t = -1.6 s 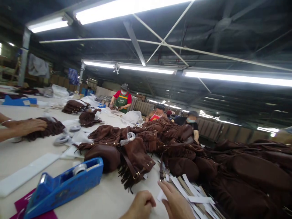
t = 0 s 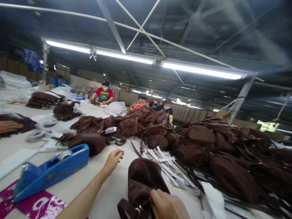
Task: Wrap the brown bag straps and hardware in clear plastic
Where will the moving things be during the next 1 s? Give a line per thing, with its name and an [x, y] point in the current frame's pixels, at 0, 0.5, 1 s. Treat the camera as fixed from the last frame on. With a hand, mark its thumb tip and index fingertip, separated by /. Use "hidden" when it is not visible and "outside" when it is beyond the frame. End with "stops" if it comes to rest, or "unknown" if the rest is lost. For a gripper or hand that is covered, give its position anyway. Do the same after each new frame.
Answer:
brown fringed bucket bag: [145, 187] [134, 178] [113, 180]
left hand: [122, 152]/[124, 153] [119, 189]/[128, 173] [85, 172]/[87, 166]
right hand: [158, 197]/[154, 200] [142, 174]/[140, 180] [137, 167]/[136, 164]

